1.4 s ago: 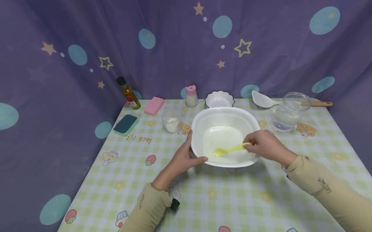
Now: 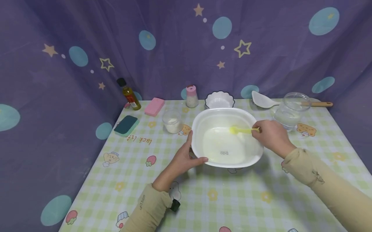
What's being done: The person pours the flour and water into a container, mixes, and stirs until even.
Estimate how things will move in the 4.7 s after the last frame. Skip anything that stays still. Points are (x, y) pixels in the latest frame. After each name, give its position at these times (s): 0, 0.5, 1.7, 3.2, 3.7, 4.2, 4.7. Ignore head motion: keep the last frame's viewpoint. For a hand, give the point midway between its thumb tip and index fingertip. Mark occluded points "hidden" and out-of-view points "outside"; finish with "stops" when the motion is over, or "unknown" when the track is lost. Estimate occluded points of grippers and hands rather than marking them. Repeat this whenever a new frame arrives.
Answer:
yellow plastic spoon: (244, 130) (252, 136) (225, 146) (247, 130) (252, 138) (249, 149) (241, 151)
right hand: (249, 131) (257, 134) (232, 142) (251, 129) (256, 135) (253, 142) (244, 145)

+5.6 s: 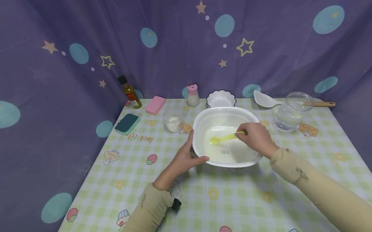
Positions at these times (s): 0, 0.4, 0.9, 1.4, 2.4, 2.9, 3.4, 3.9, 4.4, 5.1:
yellow plastic spoon: (226, 138) (235, 134) (247, 136) (244, 146) (225, 138) (240, 131) (245, 140) (231, 149) (221, 147) (234, 132)
right hand: (233, 135) (242, 131) (253, 133) (251, 142) (233, 137) (245, 131) (250, 138) (237, 146) (229, 143) (239, 131)

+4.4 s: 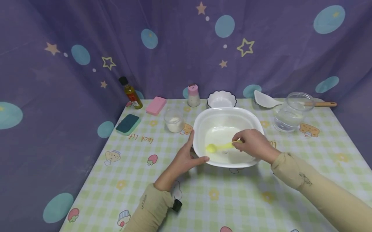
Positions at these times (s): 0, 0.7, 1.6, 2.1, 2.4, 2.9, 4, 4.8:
yellow plastic spoon: (221, 147) (234, 132) (253, 140) (247, 150) (235, 151) (224, 143) (245, 129) (251, 143)
right hand: (229, 143) (240, 132) (258, 136) (252, 144) (241, 145) (230, 140) (250, 128) (254, 136)

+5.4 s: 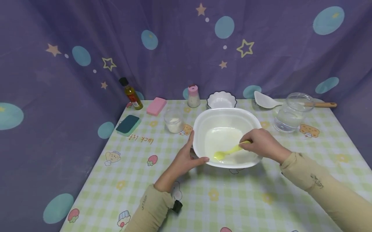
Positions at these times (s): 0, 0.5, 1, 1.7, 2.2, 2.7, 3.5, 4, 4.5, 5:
yellow plastic spoon: (230, 152) (225, 141) (236, 133) (252, 138) (248, 149) (229, 151) (234, 133) (248, 133) (253, 146) (236, 153)
right hand: (236, 146) (231, 138) (243, 132) (257, 135) (253, 144) (237, 147) (241, 135) (253, 133) (257, 142) (242, 150)

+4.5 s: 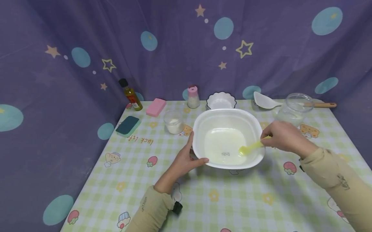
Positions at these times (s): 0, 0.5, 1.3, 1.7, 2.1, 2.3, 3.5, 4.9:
yellow plastic spoon: (253, 146) (236, 154) (229, 137) (242, 134) (250, 138) (249, 146) (238, 132) (230, 154)
right hand: (257, 143) (242, 151) (236, 136) (248, 133) (255, 136) (253, 142) (242, 132) (235, 149)

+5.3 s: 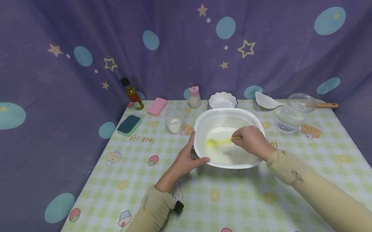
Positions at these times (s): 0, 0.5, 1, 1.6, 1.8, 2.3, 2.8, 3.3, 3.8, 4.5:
yellow plastic spoon: (223, 142) (236, 131) (247, 140) (227, 149) (224, 145) (237, 132) (252, 137) (244, 152) (222, 145) (245, 129)
right hand: (228, 140) (240, 132) (252, 140) (232, 147) (229, 143) (243, 133) (255, 136) (248, 148) (228, 142) (249, 130)

